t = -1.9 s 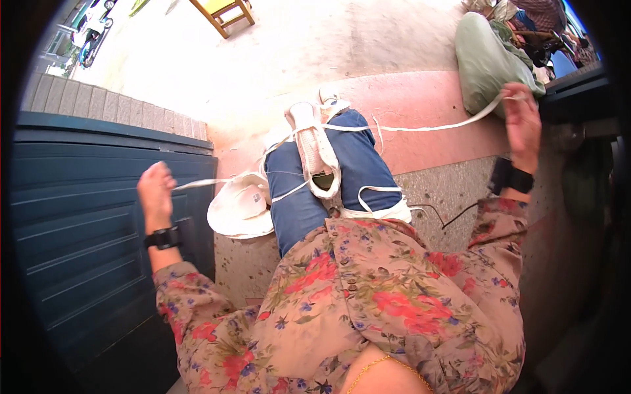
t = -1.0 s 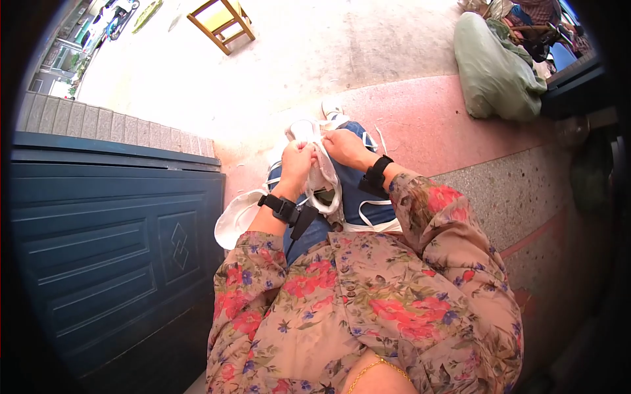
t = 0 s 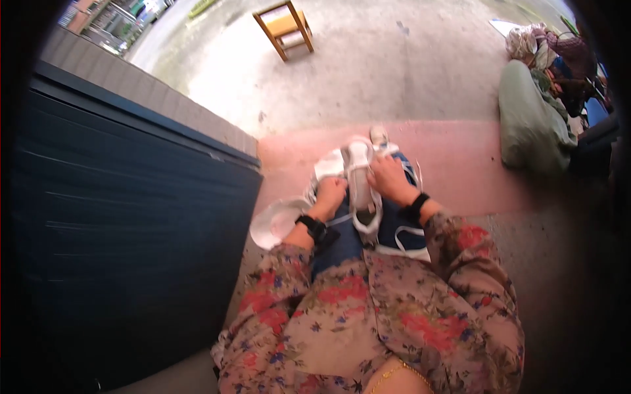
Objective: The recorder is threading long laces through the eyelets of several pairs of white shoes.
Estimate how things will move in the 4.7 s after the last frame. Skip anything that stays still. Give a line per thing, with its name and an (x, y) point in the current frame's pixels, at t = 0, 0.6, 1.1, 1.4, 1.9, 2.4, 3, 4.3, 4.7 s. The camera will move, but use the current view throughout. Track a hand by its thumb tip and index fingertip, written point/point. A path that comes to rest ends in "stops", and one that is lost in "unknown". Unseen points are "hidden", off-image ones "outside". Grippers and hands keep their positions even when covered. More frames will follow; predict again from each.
long white shoelace: (360, 168) (362, 165) (363, 171) (363, 169) (356, 171) (357, 170) (355, 168) (376, 174) (371, 176)
left hand: (345, 182)/(347, 187) (348, 166)/(345, 169) (355, 171)/(352, 172) (364, 183)/(356, 174) (352, 182)/(347, 173) (355, 183)/(350, 169) (349, 182)/(352, 177) (371, 182)/(373, 182) (368, 181)/(370, 180)
right hand: (370, 175)/(375, 170) (374, 170)/(373, 167) (373, 178)/(373, 177) (374, 175)/(374, 167) (365, 180)/(366, 177) (356, 180)/(358, 177) (354, 181)/(356, 181) (384, 167)/(377, 164) (374, 176)/(371, 170)

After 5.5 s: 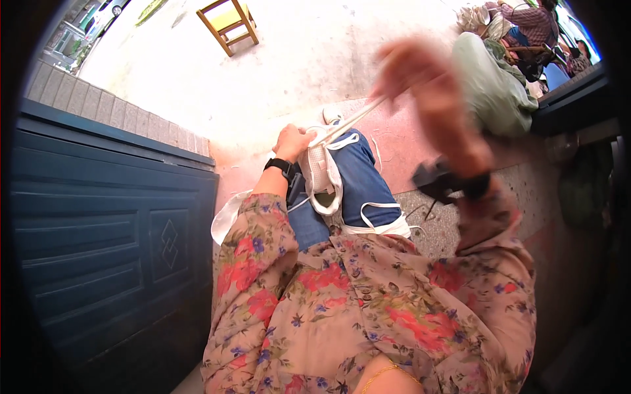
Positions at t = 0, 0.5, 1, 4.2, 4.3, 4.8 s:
left hand: (315, 136)/(302, 134) (293, 132)/(280, 130) (314, 147)/(319, 138) (313, 138)/(299, 131) (314, 137)/(300, 124) (135, 151)/(135, 162)
right hand: (398, 64)/(376, 64) (531, 8)/outside (335, 185)/(335, 181) unknown

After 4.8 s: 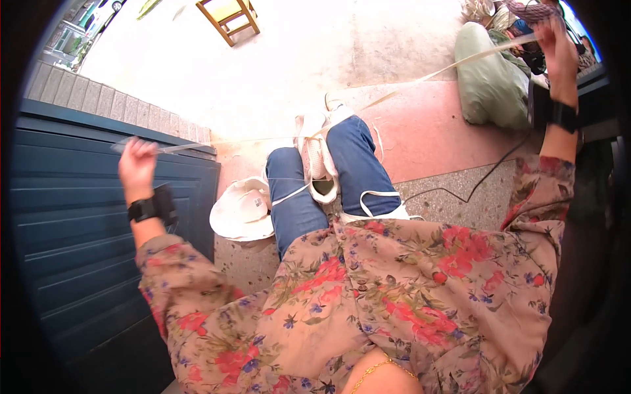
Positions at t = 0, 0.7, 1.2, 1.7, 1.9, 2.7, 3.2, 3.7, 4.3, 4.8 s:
long white shoelace: (317, 135) (312, 143) (306, 144) (309, 143) (311, 143) (312, 143) (309, 144) (310, 142) (321, 142) (311, 142)
left hand: (129, 149)/(129, 160) (298, 157)/(301, 156) (294, 156)/(297, 158) (296, 149)/(293, 151) (300, 149)/(298, 148) (305, 153)/(303, 150) (325, 163)/(317, 161) (325, 165)/(326, 161) (315, 142)/(314, 137) (302, 138)/(304, 135)
right hand: (544, 22)/(540, 18) (335, 153)/(336, 154) (326, 151)/(326, 149) (326, 150)/(327, 149) (327, 151)/(327, 150) (330, 151)/(330, 151) (330, 151)/(329, 148) (329, 150)/(332, 147) (327, 151)/(327, 147) (326, 156)/(325, 152)

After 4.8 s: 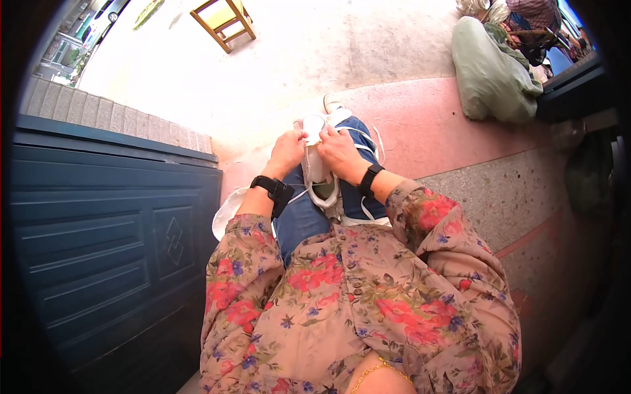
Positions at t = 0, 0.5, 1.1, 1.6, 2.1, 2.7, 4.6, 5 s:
long white shoelace: (313, 144) (330, 147) (314, 145) (308, 142) (313, 144) (330, 153) (312, 156) (314, 156)
left hand: (303, 140)/(305, 137) (310, 143)/(314, 138) (304, 148)/(302, 141) (297, 141)/(298, 136) (299, 141)/(301, 135) (321, 142)/(321, 139) (293, 125)/(292, 128) (298, 148)/(298, 146)

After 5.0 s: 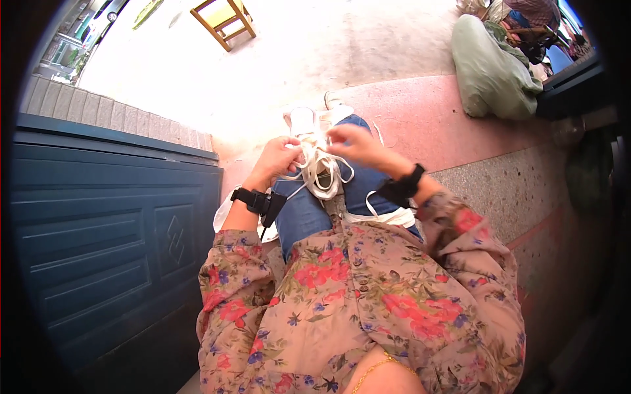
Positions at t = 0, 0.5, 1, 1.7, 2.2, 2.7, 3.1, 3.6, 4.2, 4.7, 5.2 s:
long white shoelace: (315, 156) (325, 172) (313, 169) (299, 145) (299, 147) (306, 146) (307, 142) (306, 142) (309, 146) stops
left hand: (300, 147)/(301, 145) (316, 121)/(322, 119) (312, 134)/(315, 135) (158, 179)/(169, 182) (112, 203)/(120, 201) (168, 179)/(170, 177) (320, 173)/(324, 175) (315, 170)/(316, 177) (316, 169)/(319, 175) (304, 178)/(307, 188) (306, 177)/(307, 189)
right hand: (331, 146)/(330, 132) (340, 175)/(340, 172) (326, 196)/(334, 193) (322, 154)/(323, 147) (318, 160)/(327, 156) (328, 157)/(333, 151) (401, 97)/(391, 96) (536, 85)/(529, 66) (427, 97)/(419, 92) (330, 153)/(334, 154) (323, 154)/(326, 156)

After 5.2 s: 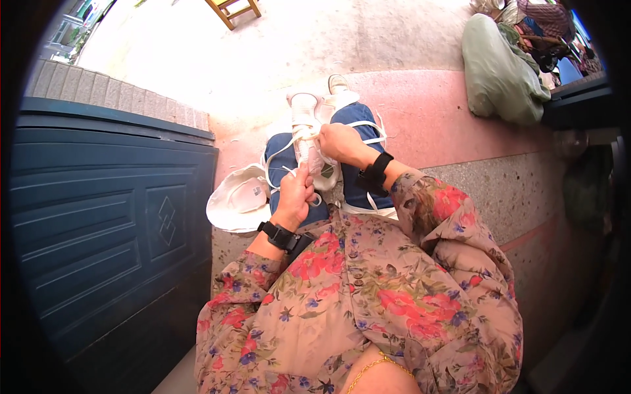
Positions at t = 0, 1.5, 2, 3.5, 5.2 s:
long white shoelace: (309, 132) (307, 131) (305, 132) (333, 127) (316, 122)
left hand: (304, 163)/(305, 175) (306, 162)/(308, 174) (305, 162)/(305, 174) (327, 122)/(321, 121) (310, 124)/(305, 122)
right hand: (324, 140)/(326, 143) (327, 146)/(325, 138) (324, 149)/(319, 140) (337, 158)/(334, 154) (322, 125)/(316, 110)

